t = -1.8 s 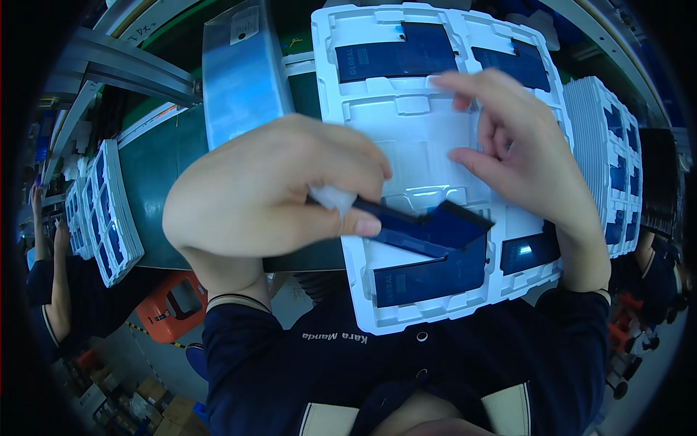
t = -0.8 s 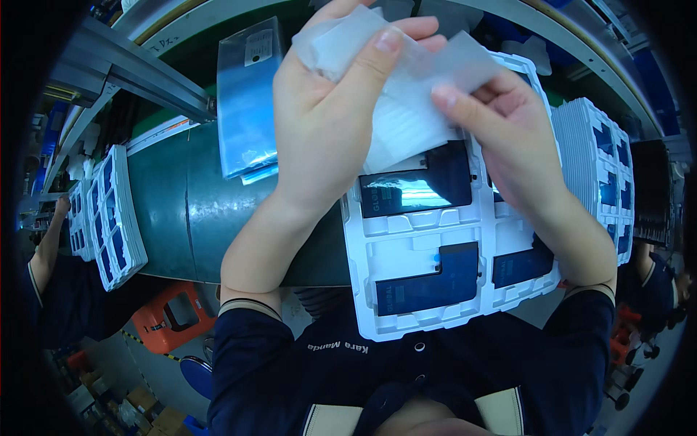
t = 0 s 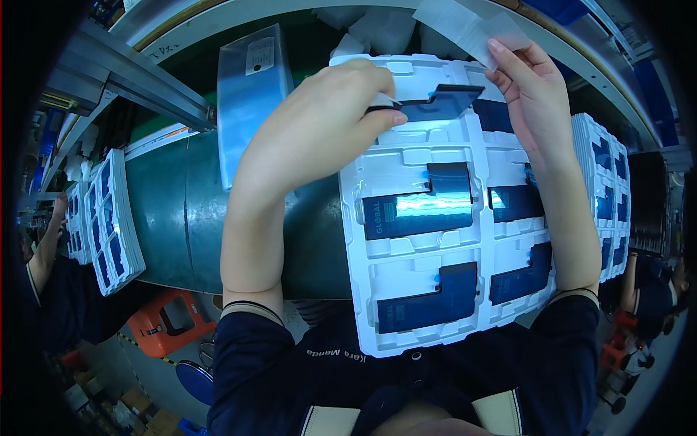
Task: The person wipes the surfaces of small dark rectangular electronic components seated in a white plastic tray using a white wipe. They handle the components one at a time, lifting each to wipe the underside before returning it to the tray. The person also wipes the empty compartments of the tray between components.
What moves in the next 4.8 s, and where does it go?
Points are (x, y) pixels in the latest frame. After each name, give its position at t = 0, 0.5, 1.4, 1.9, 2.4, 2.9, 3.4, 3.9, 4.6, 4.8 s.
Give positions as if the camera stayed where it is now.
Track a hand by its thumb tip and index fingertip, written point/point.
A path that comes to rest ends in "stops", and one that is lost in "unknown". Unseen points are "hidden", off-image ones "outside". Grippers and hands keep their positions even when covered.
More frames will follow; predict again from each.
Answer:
dark L-shaped battery: (430, 107) (388, 187) (396, 204) (396, 199) (404, 179) (411, 161) (421, 108) (438, 105) (473, 99) (473, 99)
small bunch of thin white sheets: (383, 102) (317, 151) (329, 161) (342, 157) (342, 142) (340, 122) (370, 94) (446, 66) (482, 114) (479, 103)
thin white sheet: (470, 27) (417, 90) (419, 87) (407, 97) (411, 99) (409, 97) hidden hidden hidden hidden
thin white sheet: hidden hidden hidden hidden hidden hidden hidden (492, 75) (535, 62) (538, 56)
left hand: (399, 115)/(382, 96) (337, 174)/(336, 164) (352, 185)/(346, 175) (358, 179)/(356, 166) (363, 166)/(356, 153) (369, 142)/(363, 134) (390, 102)/(386, 79) (478, 13)/outside (495, 133)/(466, 106) (490, 129)/(461, 94)
right hand: (498, 47)/(492, 42) (440, 99)/(438, 86) (436, 95)/(435, 82) (436, 104)/(436, 85) (436, 107)/(434, 88) (443, 104)/(442, 60) (446, 91)/(444, 71) (494, 73)/(477, 67) (555, 73)/(552, 63) (558, 73)/(556, 63)

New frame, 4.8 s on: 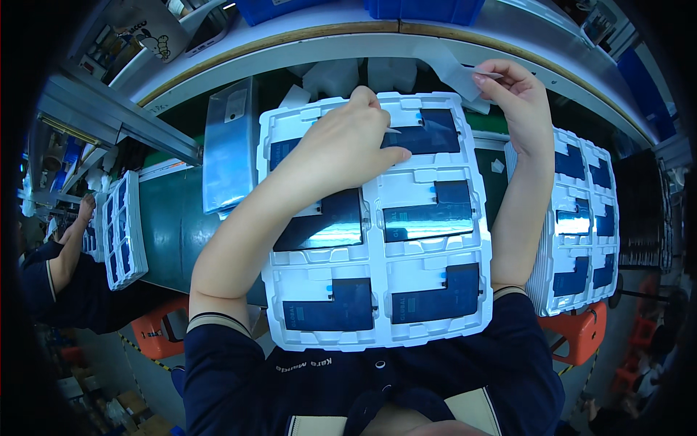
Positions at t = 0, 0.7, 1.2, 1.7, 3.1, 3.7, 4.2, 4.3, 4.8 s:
dark L-shaped battery: (423, 136) (417, 246) (416, 242) (420, 220) (413, 142) stops
small bunch of thin white sheets: (391, 131) (378, 204) (373, 197) (373, 178) (367, 111) (361, 112) (387, 131) (383, 135) (372, 124)
thin white sheet: (452, 69) (419, 126) (411, 131) (410, 126) hidden hidden hidden hidden hidden
thin white sheet: hidden hidden hidden hidden (404, 122) (408, 119) (440, 116) (419, 94) (446, 94)
left hand: (400, 154)/(377, 125) (379, 229)/(388, 216) (376, 226)/(384, 212) (381, 211)/(385, 199) (378, 70)/(372, 41) (373, 78)/(361, 52) (410, 140)/(401, 81) (412, 143)/(403, 85) (389, 96)/(381, 68)
right hand: (477, 79)/(475, 70) (434, 123)/(430, 112) (427, 129)/(426, 119) (431, 133)/(422, 102) (424, 109)/(423, 102) (434, 107)/(433, 99) (461, 97)/(456, 89) (459, 96)/(454, 86) (491, 95)/(485, 84)

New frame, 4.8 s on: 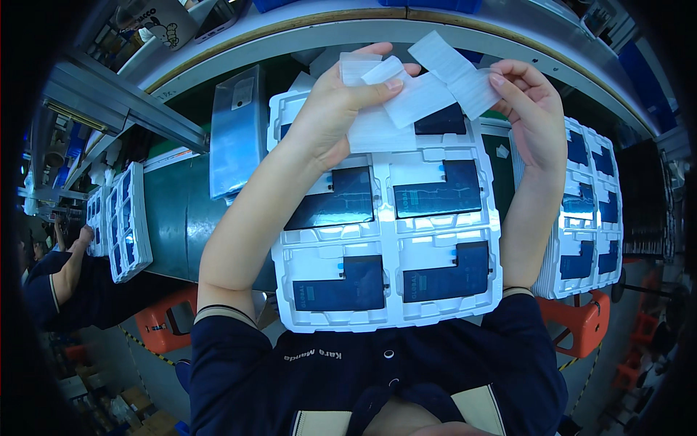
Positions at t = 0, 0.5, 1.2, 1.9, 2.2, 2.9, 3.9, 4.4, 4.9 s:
dark L-shaped battery: (440, 195) (440, 195) (452, 201) (417, 276) (416, 273) (421, 269) (434, 244) (450, 190) (441, 195)
small bunch of thin white sheets: (383, 104) (387, 210) (418, 220) (385, 313) (384, 309) (384, 302) (385, 268) (326, 204) (365, 222)
thin white sheet: (455, 74) (475, 147) (522, 177) (428, 196) (427, 195) (427, 195) (429, 193) hidden hidden
left hand: (400, 76)/(391, 52) (402, 183)/(399, 177) (405, 221)/(420, 213) (364, 300)/(391, 291) (367, 297)/(393, 289) (372, 292)/(397, 284) (388, 267)/(401, 258) (350, 195)/(359, 180) (385, 200)/(398, 181)
right hand: (496, 78)/(491, 68) (507, 152)/(506, 137) (534, 185)/(545, 159) (440, 195)/(439, 182) (442, 190)/(440, 176) (440, 194)/(438, 175) (494, 190)/(502, 143) (476, 172)/(466, 145) (461, 211)/(462, 156)

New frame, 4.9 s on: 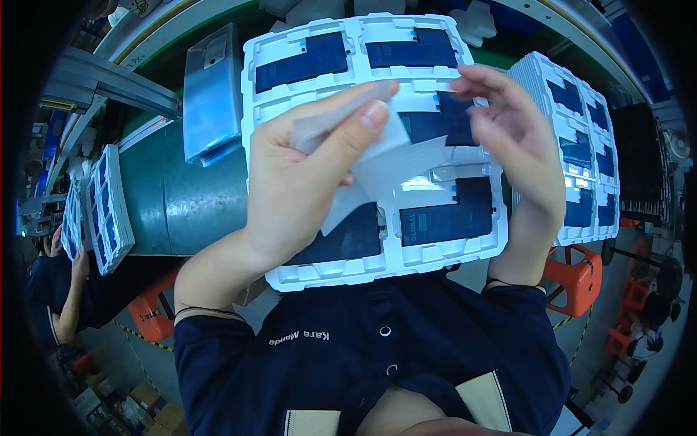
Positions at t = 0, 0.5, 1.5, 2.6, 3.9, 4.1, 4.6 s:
dark L-shaped battery: (449, 219) (460, 220) hidden (474, 215) (447, 224) (447, 224) hidden
white plastic tray of batteries: (587, 145) (587, 145) (587, 145) (587, 145) (595, 150) (596, 143) (441, 129)
dark L-shaped battery: hidden (583, 228) (583, 228) (583, 228) (594, 207) (597, 199) (440, 235)
dark L-shaped battery: hidden (587, 175) (587, 175) (587, 175) (584, 147) (586, 136) (377, 135)
small bunch of thin white sheets: (354, 147) (373, 223) (398, 333) (419, 217) (207, 236) (169, 217) (228, 202)
thin white sheet: (403, 166) (532, 143) (433, 224) hidden hidden hidden hidden
left hand: (378, 116)/(390, 102) (421, 255)/(409, 211) (406, 313)/(413, 301) (429, 227)/(427, 214) (253, 206)/(260, 192) (194, 191)/(201, 171) (245, 185)/(241, 165)
right hand: (461, 139)/(458, 83) (532, 167)/(540, 153) (446, 227)/(448, 210) (564, 198)/(589, 174) (626, 216)/(621, 201) (628, 225)/(622, 204) (555, 223)/(534, 187)

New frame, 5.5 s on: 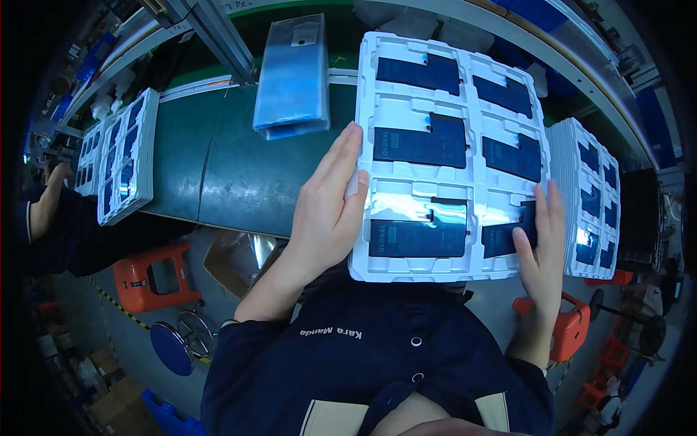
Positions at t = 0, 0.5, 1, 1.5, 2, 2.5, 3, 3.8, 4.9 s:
dark L-shaped battery: (421, 237) (421, 237) (421, 237) (421, 237) (436, 237) (415, 302) (410, 288) (428, 229) (420, 232)
small bunch of thin white sheets: (353, 183) (343, 183) (350, 224) (336, 216) (385, 264) (347, 308) (349, 293) (382, 193) (478, 88)
thin white sheet: hidden hidden (394, 247) (449, 174) (493, 162) (411, 231) (407, 223) hidden hidden
left hand: (360, 174)/(356, 131) (355, 171)/(353, 135) (329, 196)/(334, 109) (366, 212)/(365, 161) (392, 264)/(393, 243) (363, 305)/(364, 292) (368, 291)/(358, 280) (400, 235)/(406, 201) (398, 154)/(389, 126)
right hand: (523, 232)/(540, 194) (514, 232)/(530, 204) (409, 259)/(410, 193) (472, 207)/(472, 188) (509, 189)/(510, 161) (428, 227)/(422, 215) (438, 221)/(426, 187) (460, 236)/(447, 177) (488, 87)/(486, 74)

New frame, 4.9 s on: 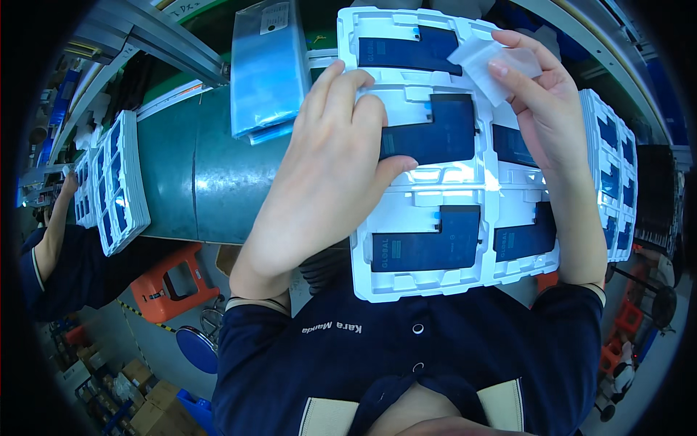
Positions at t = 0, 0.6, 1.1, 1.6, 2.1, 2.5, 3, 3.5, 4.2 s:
dark L-shaped battery: (430, 140) (425, 230) (423, 210) (433, 149) (430, 142) stops
small bunch of thin white sheets: (492, 68) (406, 146) (415, 144) (407, 117) hidden hidden hidden hidden hidden
thick bundle of white sheets: hidden hidden hidden hidden outside outside outside (469, 52) (481, 47)
left hand: (399, 158)/(385, 126) (380, 248)/(379, 220) (379, 212)/(377, 194) (397, 145)/(391, 138) (390, 102)/(382, 60) (366, 36)/(370, 18) (278, 1)/outside (450, 130)/(465, 17) (441, 58)/(458, 23)
right hand: (504, 67)/(499, 48) (425, 146)/(416, 130) (425, 144)/(421, 122) (477, 106)/(467, 69) (461, 154)/(456, 87) (455, 155)/(451, 86) (448, 143)/(455, 61) (477, 125)/(521, 57) (520, 118)/(523, 92)

